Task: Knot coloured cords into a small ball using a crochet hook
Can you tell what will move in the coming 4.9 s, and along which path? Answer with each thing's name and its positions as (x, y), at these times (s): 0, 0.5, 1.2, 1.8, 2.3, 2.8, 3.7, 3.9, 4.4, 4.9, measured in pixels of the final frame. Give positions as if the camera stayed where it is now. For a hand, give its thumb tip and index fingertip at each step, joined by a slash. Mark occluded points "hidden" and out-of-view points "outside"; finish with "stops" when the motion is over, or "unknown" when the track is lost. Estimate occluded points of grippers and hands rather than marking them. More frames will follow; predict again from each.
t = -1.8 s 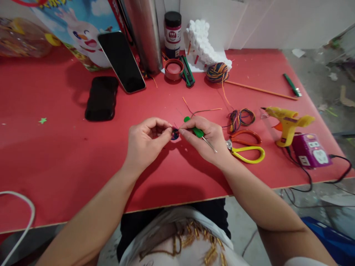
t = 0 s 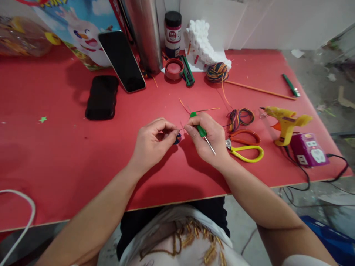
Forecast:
small multicoloured knotted cord ball: (177, 137) (185, 126) (180, 135) (179, 131) (176, 128) (179, 134) (171, 122) (179, 123) (177, 122) (182, 132)
left hand: (179, 130)/(178, 135) (181, 133)/(182, 119) (183, 130)/(184, 129) (180, 128)/(180, 124) (178, 128)/(178, 125) (177, 127)/(179, 128) (174, 127)/(169, 119) (175, 130)/(177, 121) (178, 129)/(173, 124) (184, 141)/(178, 134)
right hand: (186, 127)/(186, 132) (190, 120)/(191, 125) (185, 123)/(188, 126) (185, 123)/(190, 128) (179, 131)/(180, 128) (183, 130)/(180, 132) (179, 132)/(180, 125) (179, 130)/(181, 128) (181, 128)/(182, 126) (186, 127)/(190, 131)

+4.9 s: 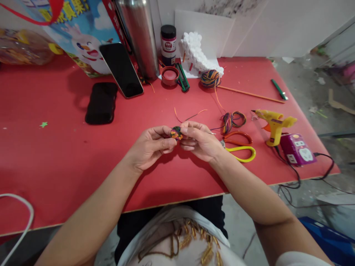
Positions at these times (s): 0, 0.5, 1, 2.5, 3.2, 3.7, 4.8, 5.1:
left hand: (179, 142)/(173, 136) (174, 131)/(170, 130) (174, 135)/(173, 135) (176, 131)/(172, 130) (176, 133)/(174, 135) (173, 127)/(172, 132) (175, 131)/(175, 130) (176, 132)/(177, 131)
right hand: (180, 129)/(184, 133) (179, 127)/(182, 129) (174, 132)/(177, 132) (178, 128)/(181, 129) (174, 138)/(181, 135) (178, 131)/(183, 131) (179, 128)/(184, 130) (179, 131)/(182, 131)

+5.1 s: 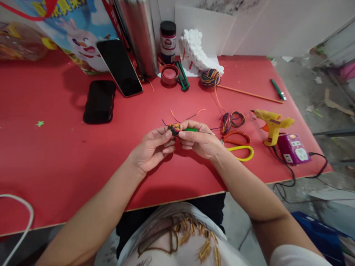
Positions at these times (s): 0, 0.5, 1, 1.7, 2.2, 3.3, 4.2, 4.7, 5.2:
small multicoloured knotted cord ball: (175, 130) (176, 131) (177, 133) (180, 132) (179, 135) (176, 137) (176, 134) (174, 138) (174, 129)
left hand: (176, 133)/(177, 132) (176, 135)/(175, 133) (176, 134)/(174, 133) (175, 132)/(177, 129) (178, 139)/(174, 136) (179, 135)/(176, 132) (171, 129)/(171, 131) (176, 134)/(176, 133) (170, 123)/(173, 129)

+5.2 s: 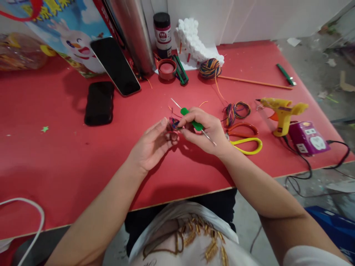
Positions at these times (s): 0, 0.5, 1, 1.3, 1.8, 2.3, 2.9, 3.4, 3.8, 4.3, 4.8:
small multicoloured knotted cord ball: (174, 124) (175, 127) (173, 125) (173, 124) (171, 122) (173, 132) (176, 135) (175, 128) (175, 133) stops
left hand: (169, 118)/(173, 124) (178, 128)/(173, 124) (176, 127)/(172, 123) (174, 124)/(171, 125) (171, 123)/(171, 127) (175, 128)/(175, 132) (178, 129)/(176, 133) (177, 127)/(172, 130) (178, 134)/(176, 132) (177, 127)/(171, 132) (180, 126)/(174, 136)
right hand: (181, 130)/(180, 129) (183, 132)/(178, 131) (173, 131)/(177, 128) (176, 127)/(177, 125) (181, 118)/(184, 125) (177, 132)/(177, 130) (175, 134)/(179, 129) (175, 134)/(178, 127) (176, 134)/(179, 131) (175, 135)/(179, 131) (173, 140)/(178, 132)

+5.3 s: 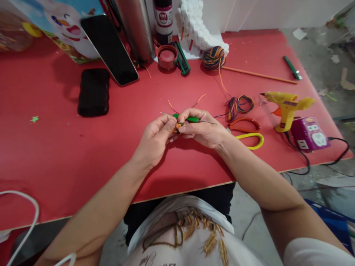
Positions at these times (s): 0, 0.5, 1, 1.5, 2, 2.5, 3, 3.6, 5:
small multicoloured knotted cord ball: (178, 127) (177, 122) (176, 122) (175, 122) (175, 113) (176, 117) (177, 115) (178, 118) (191, 109)
green-handled crochet hook: (191, 119) (191, 118) (195, 113) (190, 117) (202, 108) (194, 113) (195, 111) (194, 113) hidden
short loose orange and dark cord: (179, 113) (179, 113) (179, 113) (179, 113) (179, 113) (179, 113) (179, 113) (179, 113) (163, 114)
left hand: (183, 118)/(179, 126) (182, 121)/(176, 124) (178, 118)/(175, 123) (174, 114)/(176, 119) (173, 115)/(174, 117) (174, 116)/(170, 118) (174, 115)/(170, 115) (179, 117)/(175, 119) (134, 90)/(131, 78)
right hand: (177, 129)/(181, 124) (179, 125)/(182, 120) (179, 125)/(179, 116) (177, 127)/(172, 119) (188, 104)/(182, 108) (181, 114)/(185, 118) (181, 113)/(182, 117) (182, 114)/(185, 115) (193, 100)/(183, 108)

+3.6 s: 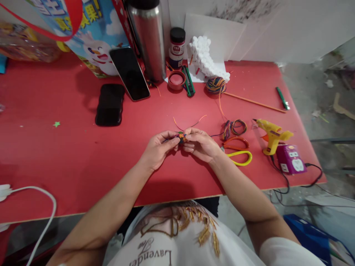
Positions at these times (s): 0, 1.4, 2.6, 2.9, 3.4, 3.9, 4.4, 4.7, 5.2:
small multicoloured knotted cord ball: (181, 138) (193, 132) (176, 144) (170, 145) (167, 147) (170, 150) (181, 147) (181, 156) (179, 151)
short loose orange and dark cord: (189, 128) (171, 136) (170, 124) stops
left hand: (182, 139)/(179, 138) (152, 121)/(150, 112) (170, 149)/(177, 145) (173, 148)/(173, 144) (170, 149)/(172, 144) (178, 149)/(178, 148) (181, 151)/(180, 151) (180, 149)/(178, 151) (178, 150)/(176, 153)
right hand: (185, 136)/(187, 136) (196, 126)/(186, 130) (181, 141)/(180, 144) (177, 144)/(178, 147) (179, 141)/(181, 143) (180, 138)/(182, 140) (180, 137)/(182, 140) (182, 137)/(183, 140) (181, 134)/(183, 138)

